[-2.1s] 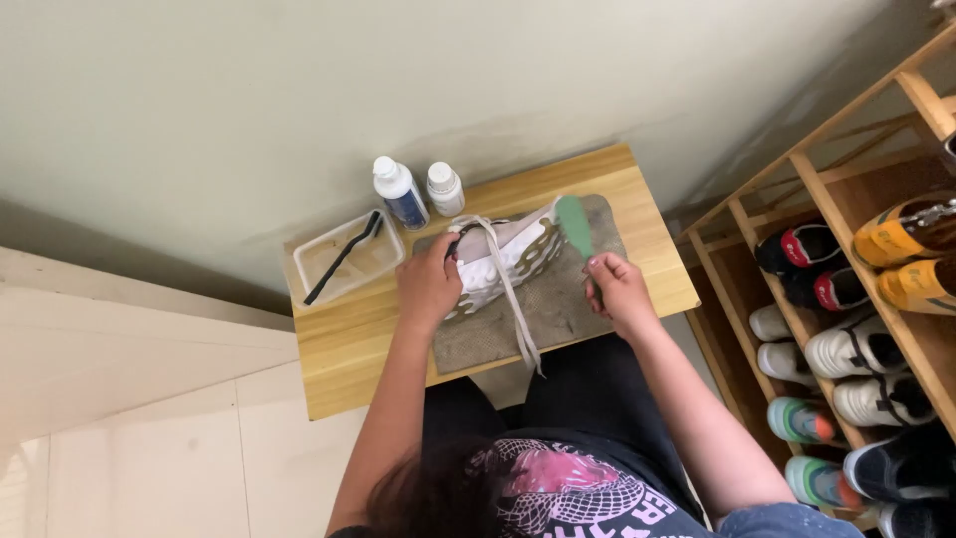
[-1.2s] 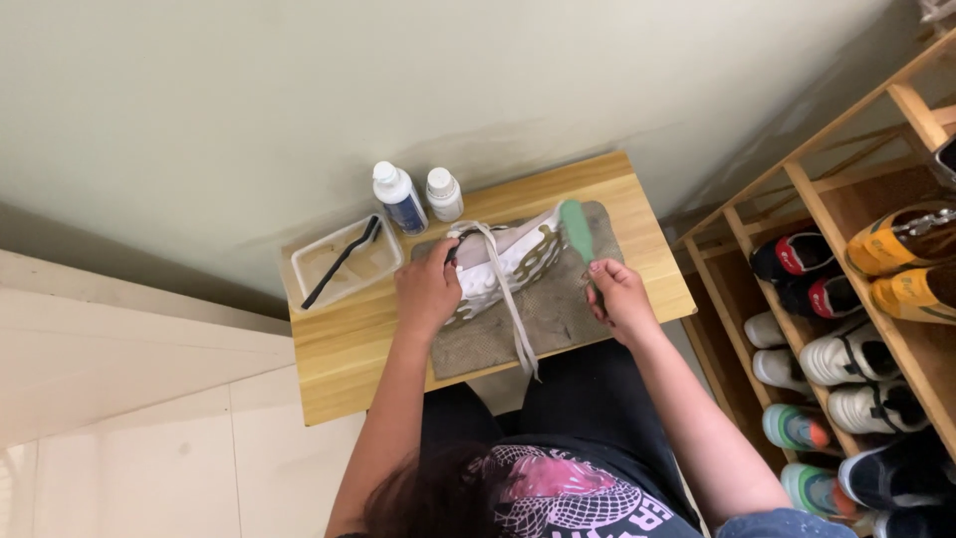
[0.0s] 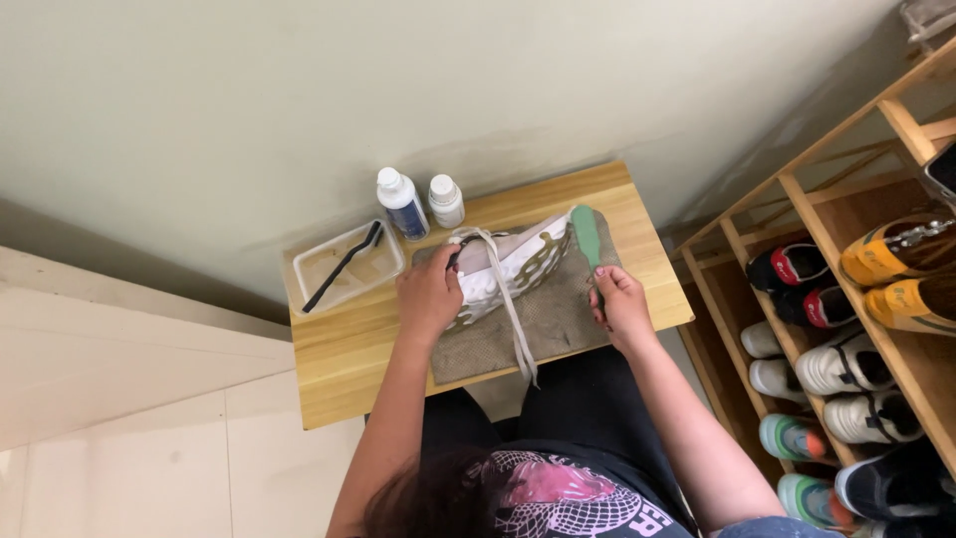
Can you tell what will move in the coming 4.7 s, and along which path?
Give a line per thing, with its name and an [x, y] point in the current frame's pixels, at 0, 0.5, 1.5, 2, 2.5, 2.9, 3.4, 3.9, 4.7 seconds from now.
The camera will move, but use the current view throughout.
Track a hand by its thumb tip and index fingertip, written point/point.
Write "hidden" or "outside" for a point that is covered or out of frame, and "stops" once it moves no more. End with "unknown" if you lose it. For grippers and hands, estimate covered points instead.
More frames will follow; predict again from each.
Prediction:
green scrub brush: [589, 245] [583, 251] [569, 252] [565, 253] [574, 256] [592, 249] [588, 248] [592, 246] [596, 243]
right hand: [599, 270]/[592, 279] [594, 276]/[588, 285] [584, 277]/[578, 287] [581, 278]/[575, 289] [585, 281]/[581, 293] [600, 273]/[592, 284] [598, 272]/[590, 282] [602, 268]/[596, 279] [603, 266]/[596, 276]

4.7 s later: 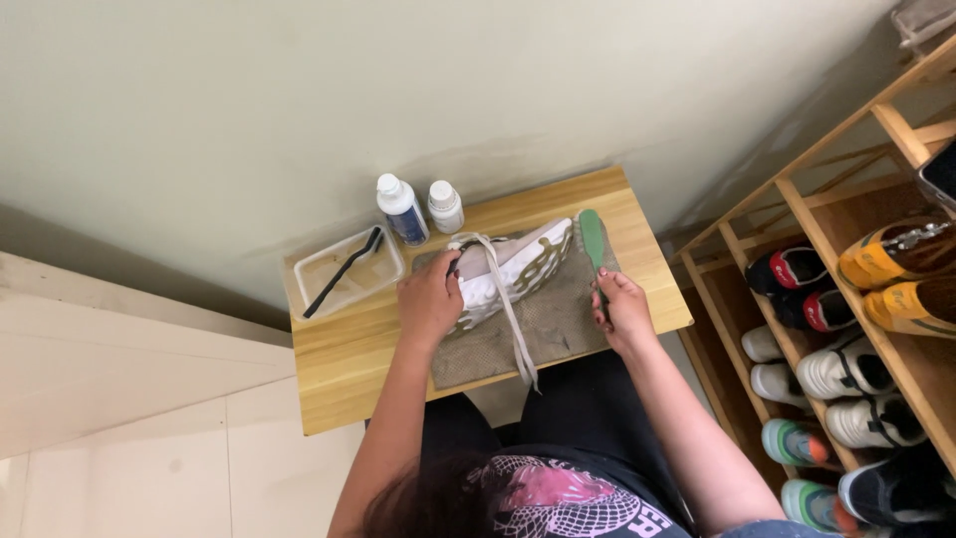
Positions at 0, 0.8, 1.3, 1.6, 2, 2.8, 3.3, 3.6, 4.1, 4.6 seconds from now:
green scrub brush: [595, 248] [589, 249] [589, 253] [594, 250] [593, 249] [525, 303] [659, 180] [554, 282] [589, 249] [585, 256]
right hand: [602, 271]/[595, 281] [598, 274]/[592, 284] [598, 276]/[592, 286] [602, 273]/[595, 284] [602, 272]/[596, 285] [539, 324]/[538, 325] [668, 207]/[663, 217] [579, 290]/[574, 289] [611, 267]/[607, 267] [607, 272]/[603, 272]

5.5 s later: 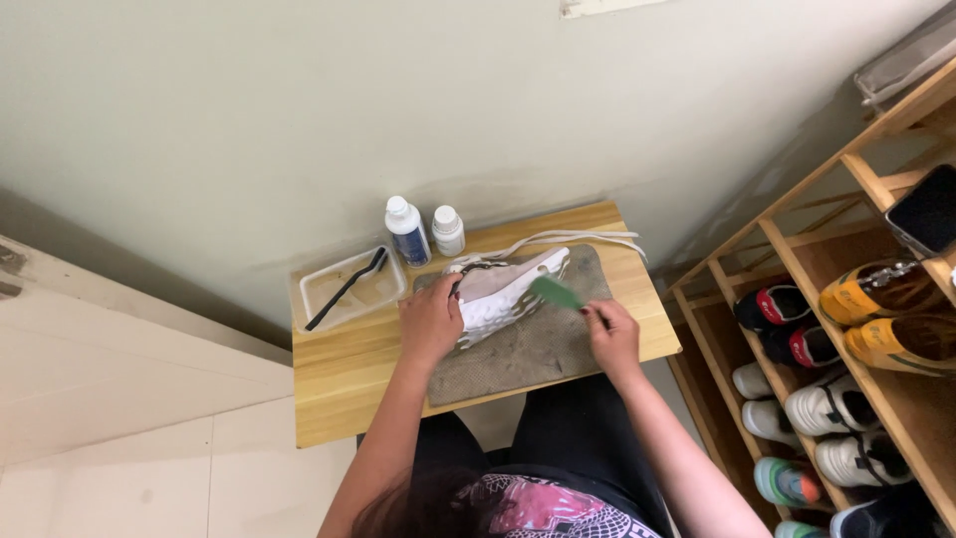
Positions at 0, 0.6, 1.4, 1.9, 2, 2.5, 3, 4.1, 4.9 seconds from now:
green scrub brush: [565, 297] [564, 295] [571, 289] [564, 295] [582, 279] [558, 301] [564, 296] [562, 295] [581, 282]
right hand: [585, 307]/[581, 308] [583, 305]/[580, 307] [591, 303]/[585, 305] [587, 305]/[581, 304] [599, 300]/[593, 296] [580, 311]/[576, 310] [585, 307]/[582, 309] [582, 305]/[579, 306] [592, 303]/[595, 293]

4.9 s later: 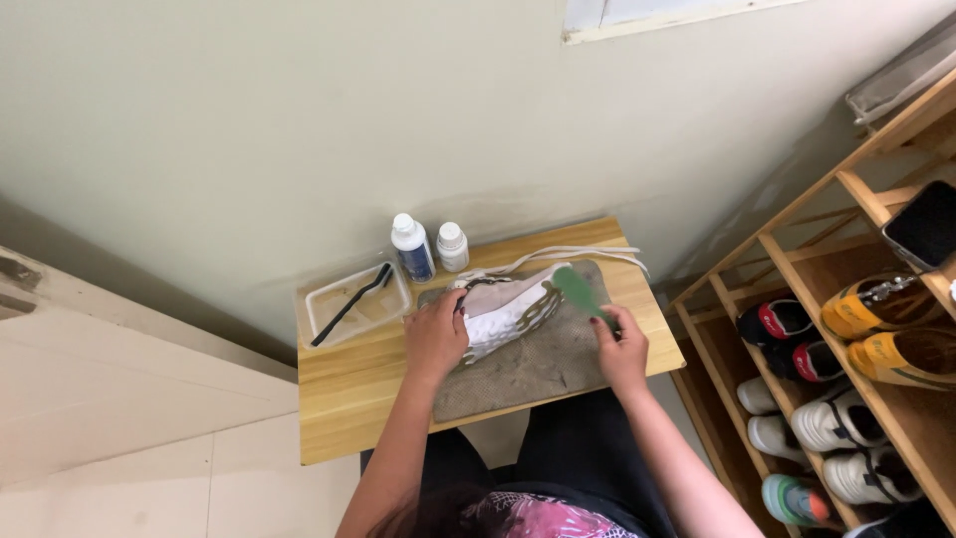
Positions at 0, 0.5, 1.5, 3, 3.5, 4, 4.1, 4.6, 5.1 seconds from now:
white sneaker with olive tread: [505, 311] [506, 311] [506, 310] [505, 310] [505, 310] [500, 298] [496, 293] [466, 277] [471, 301]
green scrub brush: [584, 297] [569, 303] [579, 300] [571, 303] [567, 306] [596, 275] [619, 263] [626, 251] [420, 273]
left hand: [456, 315]/[465, 293] [458, 316]/[467, 294] [456, 314]/[465, 292] [457, 313]/[465, 292] [456, 314]/[463, 293] [454, 302]/[455, 281] [449, 298]/[446, 275] [424, 302]/[418, 282] [433, 337]/[415, 306]
right hand: [595, 318]/[599, 308] [585, 319]/[590, 308] [591, 319]/[594, 307] [585, 320]/[588, 308] [584, 324]/[584, 315] [611, 301]/[614, 294] [629, 288]/[632, 284] [628, 279]/[639, 273] [441, 277]/[428, 268]

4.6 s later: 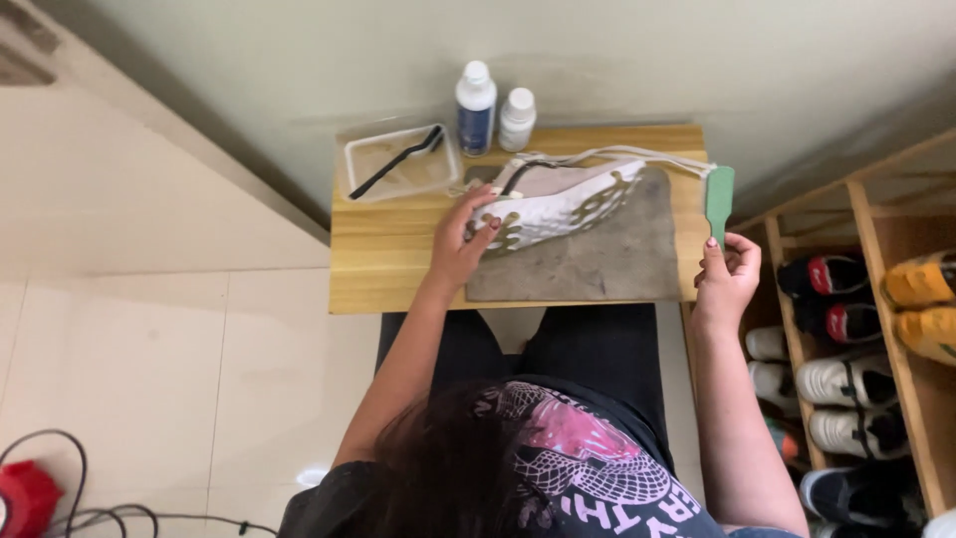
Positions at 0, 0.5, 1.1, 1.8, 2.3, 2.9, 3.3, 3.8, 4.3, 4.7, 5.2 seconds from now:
white sneaker with olive tread: [550, 202] [547, 229] [542, 234] [560, 236] [563, 237] [564, 238] [564, 238] [561, 239] stops
green scrub brush: [719, 209] [496, 189] [445, 194] [409, 216] [403, 194] [408, 209] [419, 211] [449, 203] [474, 199] [473, 203] [482, 206]
thin black brush: [394, 161] [394, 161] [394, 161] [394, 161] [386, 171] [407, 178] stops
left hand: [500, 220]/[495, 198] [499, 259]/[485, 223] [495, 282]/[480, 242] [508, 293]/[492, 246] [509, 295]/[496, 259] [511, 294]/[496, 250] stops
right hand: [713, 240]/[727, 236] [517, 197]/[505, 185] [457, 201]/[456, 201] [424, 222]/[425, 214] [422, 200]/[422, 197] [421, 218]/[423, 211] [432, 216]/[438, 218] [469, 213]/[475, 209] [494, 204]/[504, 208] [497, 208]/[504, 210] [505, 206]/[512, 211]

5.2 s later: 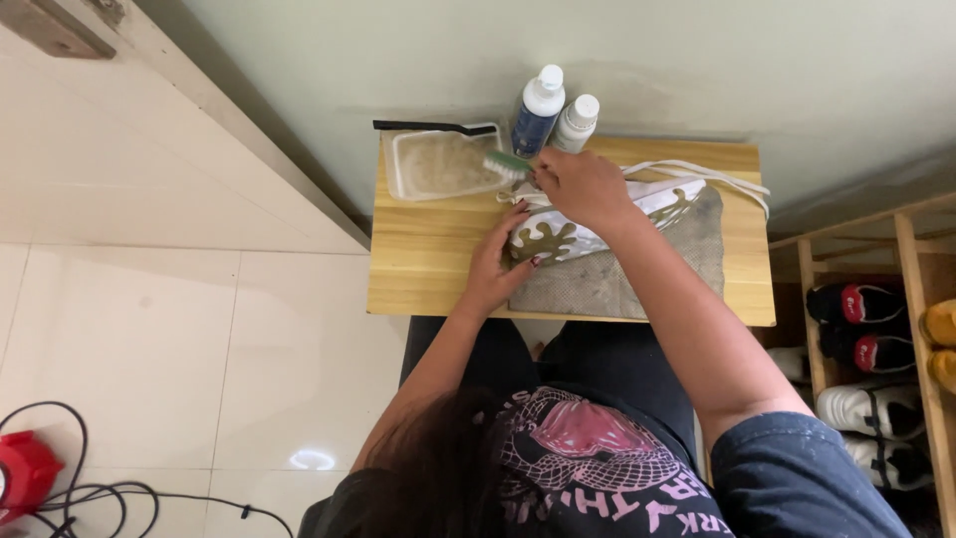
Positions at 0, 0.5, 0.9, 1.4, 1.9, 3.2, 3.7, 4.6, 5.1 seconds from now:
white sneaker with olive tread: [605, 218] [605, 219] [603, 220] [615, 213] [619, 213] [629, 217] [625, 211] stops
green scrub brush: [518, 166] [517, 173] [567, 180] [646, 249] [644, 250] [663, 239] [661, 238] [653, 242] [662, 238]
left hand: [543, 261]/[530, 215] [543, 261]/[530, 216] [544, 272]/[534, 215] [551, 273]/[558, 220] [581, 272]/[562, 220] [581, 279]/[572, 226] [592, 290]/[554, 219] [574, 268]/[557, 223] [576, 264]/[558, 221]
right hand: [544, 169]/[549, 175] [541, 176]/[549, 181] [601, 203]/[595, 194] [671, 284]/[669, 269] [655, 290]/[660, 277] [671, 278]/[679, 266] [661, 273]/[669, 262] stops

